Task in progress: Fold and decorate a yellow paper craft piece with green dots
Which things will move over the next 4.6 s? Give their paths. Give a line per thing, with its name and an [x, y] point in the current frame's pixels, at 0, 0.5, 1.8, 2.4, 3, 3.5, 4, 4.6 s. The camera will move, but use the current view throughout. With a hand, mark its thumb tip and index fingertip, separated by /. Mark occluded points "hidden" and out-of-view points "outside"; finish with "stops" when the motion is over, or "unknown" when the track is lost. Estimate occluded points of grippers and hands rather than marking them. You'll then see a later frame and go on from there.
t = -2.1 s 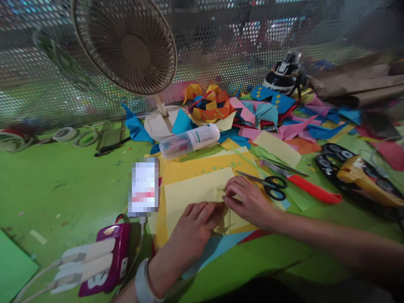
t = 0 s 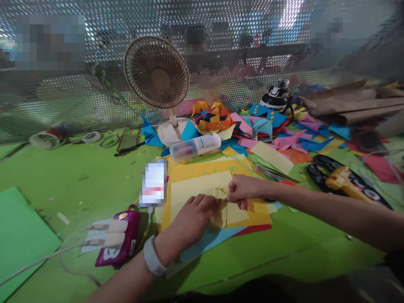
left hand: [210, 217]/[220, 208] [227, 199]/[212, 213] [210, 216]/[215, 212] [211, 224]/[219, 216] [212, 225]/[220, 215] [214, 227]/[220, 220] [218, 225]/[222, 216] [217, 222]/[220, 216]
right hand: [227, 203]/[236, 203] [229, 203]/[236, 203] [227, 213]/[229, 204] [227, 209]/[229, 208] [234, 214]/[228, 213] [234, 214]/[230, 213] [232, 209]/[229, 209] [234, 208]/[227, 207]

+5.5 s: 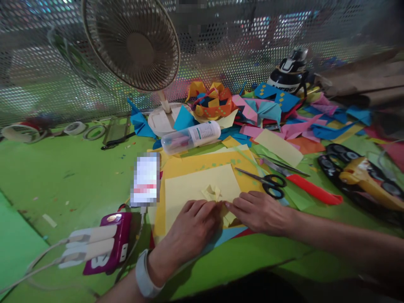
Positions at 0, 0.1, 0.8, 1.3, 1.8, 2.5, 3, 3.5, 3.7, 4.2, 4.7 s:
folded pale yellow paper strip: [220, 204] [221, 203] [222, 205] [224, 205] [221, 204] [221, 205] [220, 205] [217, 203] [216, 204] [207, 190] [206, 211]
left hand: [215, 224]/[222, 211] [215, 224]/[222, 210] [214, 223]/[219, 216] [216, 224]/[220, 217] [211, 196]/[205, 207] [225, 203]/[211, 225] [219, 204]/[207, 224] [202, 187]/[195, 208] [192, 180]/[191, 199] [204, 201]/[207, 197] [196, 220]/[213, 238]
right hand: [236, 213]/[228, 208] [237, 212]/[228, 207] [225, 207]/[236, 215] [233, 207]/[240, 213] [224, 208]/[238, 213] [223, 207]/[239, 213] [224, 206]/[239, 213] [222, 197]/[219, 190] [219, 198]/[218, 197] [221, 194]/[223, 196] [221, 190]/[210, 181]

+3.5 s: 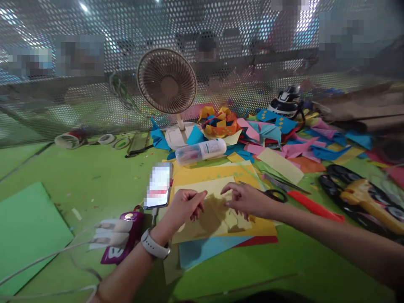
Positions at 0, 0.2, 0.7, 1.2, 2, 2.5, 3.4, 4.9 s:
folded pale yellow paper strip: [221, 210] [220, 211] [213, 196] [212, 212] [212, 196] [212, 190] [210, 194] [211, 197]
left hand: [209, 193]/[202, 211] [201, 185]/[199, 202] [210, 204]/[212, 202] [202, 221]/[216, 237] [198, 198]/[200, 204] [197, 197]/[196, 200] [191, 195]/[193, 191] [208, 237]/[212, 239]
right hand: [226, 205]/[224, 199] [223, 206]/[223, 205] [225, 200]/[227, 203] [225, 194]/[216, 188] [228, 198]/[230, 199] [226, 189]/[226, 191] [240, 169]/[236, 166] unknown

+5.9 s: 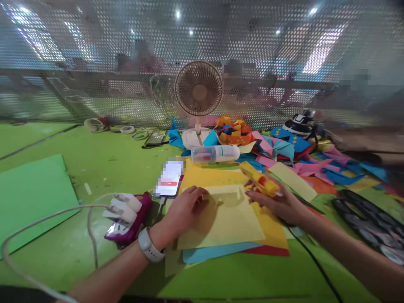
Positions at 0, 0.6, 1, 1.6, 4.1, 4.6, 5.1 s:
folded pale yellow paper strip: [224, 194] [221, 195] [223, 196] [220, 196] [220, 198] [218, 194] [217, 198]
yellow hot glue gun: [262, 182] [242, 189] [244, 194] [246, 201] [262, 210] [369, 219] [362, 223]
left hand: [205, 201]/[209, 197] [206, 199]/[209, 199] [207, 205]/[209, 197] [205, 195]/[205, 204] [205, 198]/[203, 207] [209, 203]/[206, 194] [208, 212]/[206, 193]
right hand: [254, 195]/[252, 189] [234, 198]/[242, 196] unknown

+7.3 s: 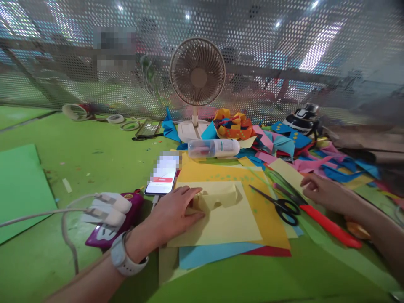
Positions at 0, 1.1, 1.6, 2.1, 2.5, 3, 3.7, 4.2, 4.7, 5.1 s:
metal tweezers: [285, 182] [291, 179] [265, 168] [238, 169] [233, 172] [228, 177] stops
right hand: [302, 191]/[302, 188] [302, 182]/[306, 186] [273, 167]/[269, 179] [242, 169]/[243, 175] [238, 172]/[233, 174] [234, 175]/[233, 180] stops

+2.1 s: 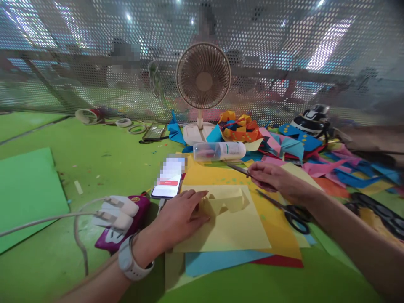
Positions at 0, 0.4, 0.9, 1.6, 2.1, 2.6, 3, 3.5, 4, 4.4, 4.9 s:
metal tweezers: [245, 173] [239, 175] [234, 180] [233, 181] [233, 181] [233, 181] [233, 181] [233, 181] [235, 179] [231, 191] [231, 203]
left hand: [209, 217]/[209, 194] [208, 217]/[209, 194] [207, 218]/[209, 195] [206, 217]/[208, 195] [207, 218]/[208, 195] [207, 217]/[209, 195] [206, 218]/[209, 196] [207, 217]/[210, 196] [210, 218]/[210, 196] [211, 216]/[206, 211] [215, 218]/[208, 215]
right hand: [250, 173]/[250, 178] [244, 175]/[240, 178] [240, 179]/[240, 184] [240, 180]/[238, 183] [240, 180]/[239, 183] [240, 180]/[240, 183] [240, 179]/[240, 184] [240, 179]/[241, 184] [243, 178]/[244, 182] [243, 190]/[245, 197] [241, 203]/[244, 209]

